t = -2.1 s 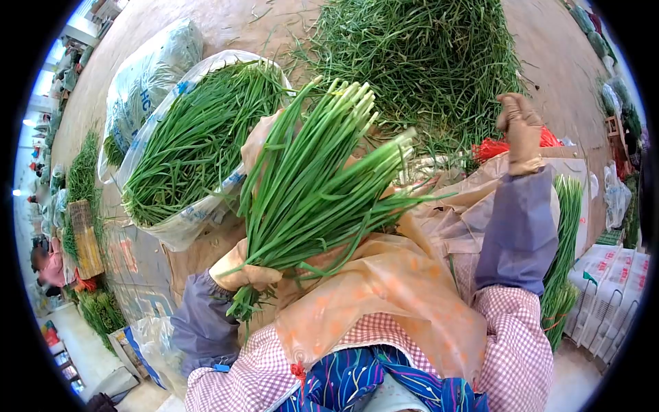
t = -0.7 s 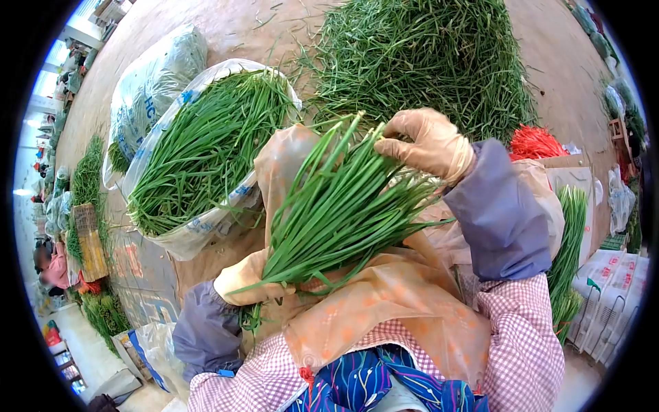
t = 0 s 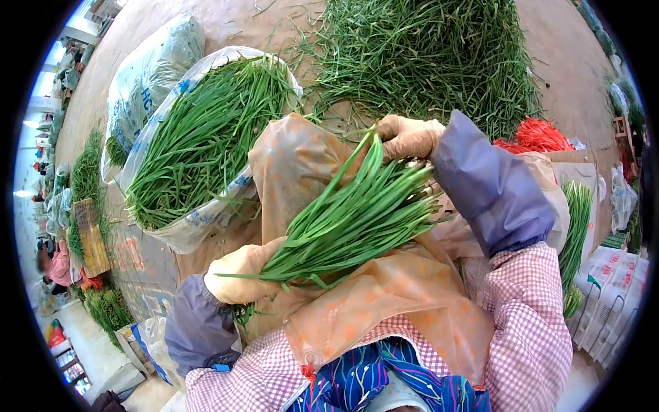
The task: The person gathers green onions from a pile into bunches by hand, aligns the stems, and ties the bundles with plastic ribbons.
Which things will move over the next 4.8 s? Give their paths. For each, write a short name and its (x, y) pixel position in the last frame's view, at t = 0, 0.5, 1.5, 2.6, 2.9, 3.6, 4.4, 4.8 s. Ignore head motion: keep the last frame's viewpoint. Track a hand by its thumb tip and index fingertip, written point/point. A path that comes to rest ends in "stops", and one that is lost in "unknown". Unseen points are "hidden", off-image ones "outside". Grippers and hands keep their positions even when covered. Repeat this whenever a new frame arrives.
bunch of green onions: (345, 218) (349, 222) (352, 226) (360, 223) (357, 226) (347, 224) (326, 180) (326, 176)
left hand: (287, 286)/(299, 245) (285, 285)/(302, 249) (291, 281)/(307, 246) (290, 282)/(309, 240) (286, 283)/(309, 242) (293, 290)/(308, 243) (273, 274)/(292, 244) (279, 276)/(300, 247)
right hand: (368, 163)/(362, 164) (454, 91)/(453, 95) (395, 166)/(394, 168) (412, 128)/(404, 135) (402, 142)/(405, 151) (458, 107)/(461, 137) (482, 108)/(460, 112) (453, 176)/(438, 151)

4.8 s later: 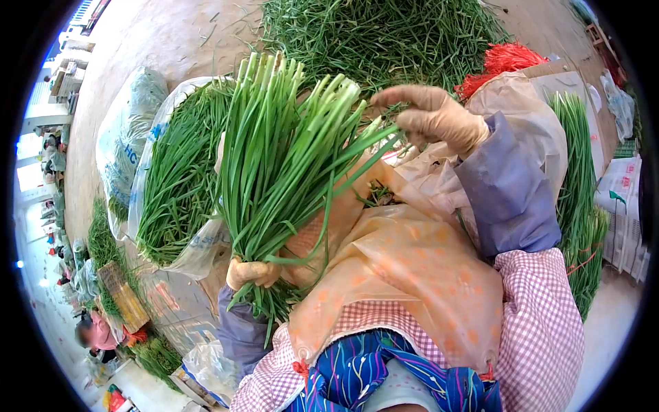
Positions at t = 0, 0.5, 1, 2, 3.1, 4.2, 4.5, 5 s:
bunch of green onions: (280, 165) (281, 165) (279, 161) (276, 163) (269, 155) (346, 177) (356, 192) (395, 190)
left hand: (262, 268)/(278, 237) (264, 267)/(278, 234) (261, 268)/(280, 235) (258, 266)/(274, 253) (272, 243)/(287, 230) (280, 271)/(280, 210) (289, 317)/(292, 259) (372, 216)/(380, 154)
right hand: (395, 121)/(376, 103) (432, 65)/(414, 66) (427, 70)/(413, 69) (348, 87)/(349, 89) unknown

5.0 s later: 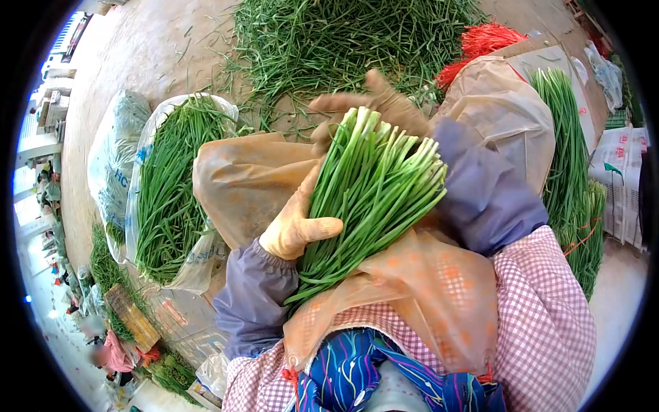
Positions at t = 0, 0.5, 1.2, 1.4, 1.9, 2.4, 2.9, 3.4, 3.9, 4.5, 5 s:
bunch of green onions: (366, 196) (347, 188) (329, 197) (328, 192) (333, 199) (341, 191) (344, 196) (347, 199) (345, 201) (337, 203) (422, 111)
left hand: (340, 227)/(351, 158) (328, 206)/(334, 167) (304, 200)/(313, 168) (313, 203)/(315, 164) (328, 208)/(316, 166) (319, 203)/(321, 162) (330, 185)/(332, 153) (335, 179)/(337, 153) (339, 180)/(342, 157) (358, 172)/(368, 145) (305, 188)/(297, 139)
right hand: (372, 70)/(312, 106) (454, 46)/(406, 51) (354, 134)/(343, 111) (356, 130)/(346, 108) (322, 151)/(324, 139) (447, 22)/(432, 20) (406, 131)/(361, 120) (411, 175)/(379, 177) (419, 142)/(377, 128) (346, 67)/(321, 47) (507, 1)/outside

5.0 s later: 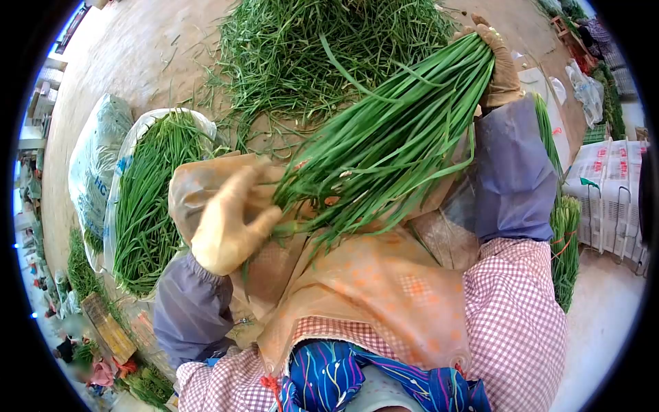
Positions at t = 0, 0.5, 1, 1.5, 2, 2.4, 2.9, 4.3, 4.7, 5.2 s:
bunch of green onions: (391, 139) (397, 130) (389, 141) (389, 130) (393, 140) (416, 117) (395, 104) (427, 112) (428, 122) (422, 127)
left hand: (275, 214)/(269, 166) (391, 185)/(371, 163) (318, 145)/(335, 159) (401, 178)/(390, 175) (296, 122)/(311, 129) (291, 213)/(287, 203) (359, 209)/(360, 195) (311, 126)/(312, 113) (360, 122)/(360, 102) (368, 130)/(364, 121)
right hand: (484, 30)/(472, 14) (460, 34)/(453, 27) (456, 37)/(451, 31) (448, 37)/(444, 32) (466, 34)/(457, 27) (519, 38)/(509, 31) (484, 36)/(475, 35) (534, 53)/(528, 34) (516, 50)/(507, 29) (506, 46)/(498, 30)

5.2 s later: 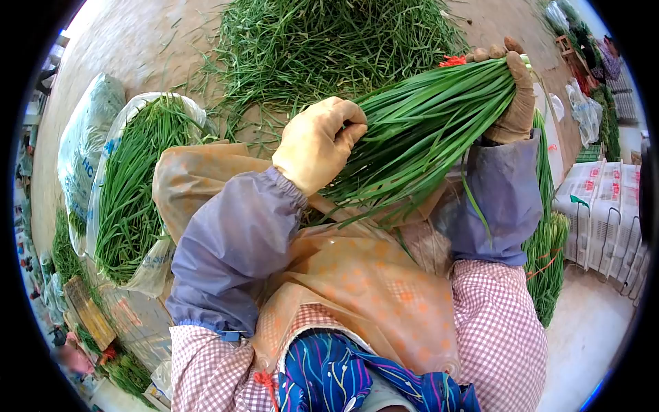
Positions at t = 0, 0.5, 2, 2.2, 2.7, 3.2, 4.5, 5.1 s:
bunch of green onions: (417, 132) (410, 126) (517, 93) (525, 117) (540, 151) (534, 160) (553, 155) (547, 150)
left hand: (360, 130)/(357, 121) (311, 85)/(307, 78) (510, 108)/(526, 81) (524, 123)/(543, 103) (535, 155)/(552, 149) (527, 159)/(546, 156) (547, 155)/(564, 149) (546, 161)/(564, 163)
right hand: (514, 58)/(507, 41) (502, 55)/(498, 40) (521, 229)/(522, 223) (508, 228)/(516, 221) (510, 221)/(513, 223) (528, 270)/(526, 267) (541, 262)/(539, 244) (534, 235)/(544, 231)

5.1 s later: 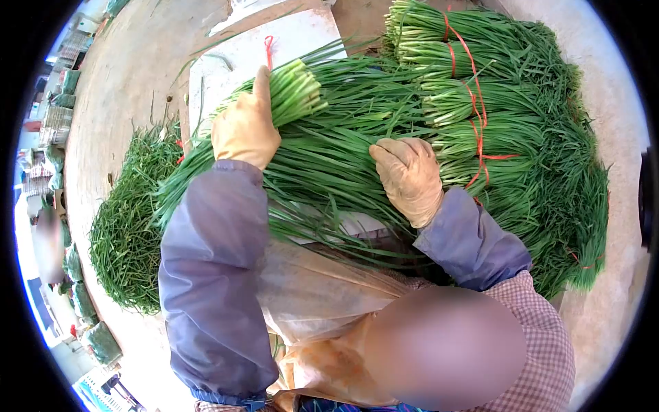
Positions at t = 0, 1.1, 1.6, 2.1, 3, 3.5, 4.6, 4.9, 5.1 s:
bunch of green onions: (237, 129) (222, 148) (223, 145) (225, 143) (180, 135) (131, 283) (238, 166) (235, 157) (237, 160)
left hand: (258, 120)/(259, 69) (265, 122)/(268, 77) (265, 122)/(268, 77) (265, 121)/(269, 77) (183, 148)/(149, 89) (39, 285)/(35, 196) (188, 196)/(179, 188) (199, 166)/(194, 160) (180, 170)/(181, 163)
right hand: (383, 159)/(375, 146) (369, 114)/(374, 113) (460, 118)/(448, 124) (384, 129)/(385, 133) (282, 234)/(260, 150) (155, 289)/(94, 195) (245, 190)/(222, 113) (251, 182)/(223, 114) (248, 185)/(223, 116)

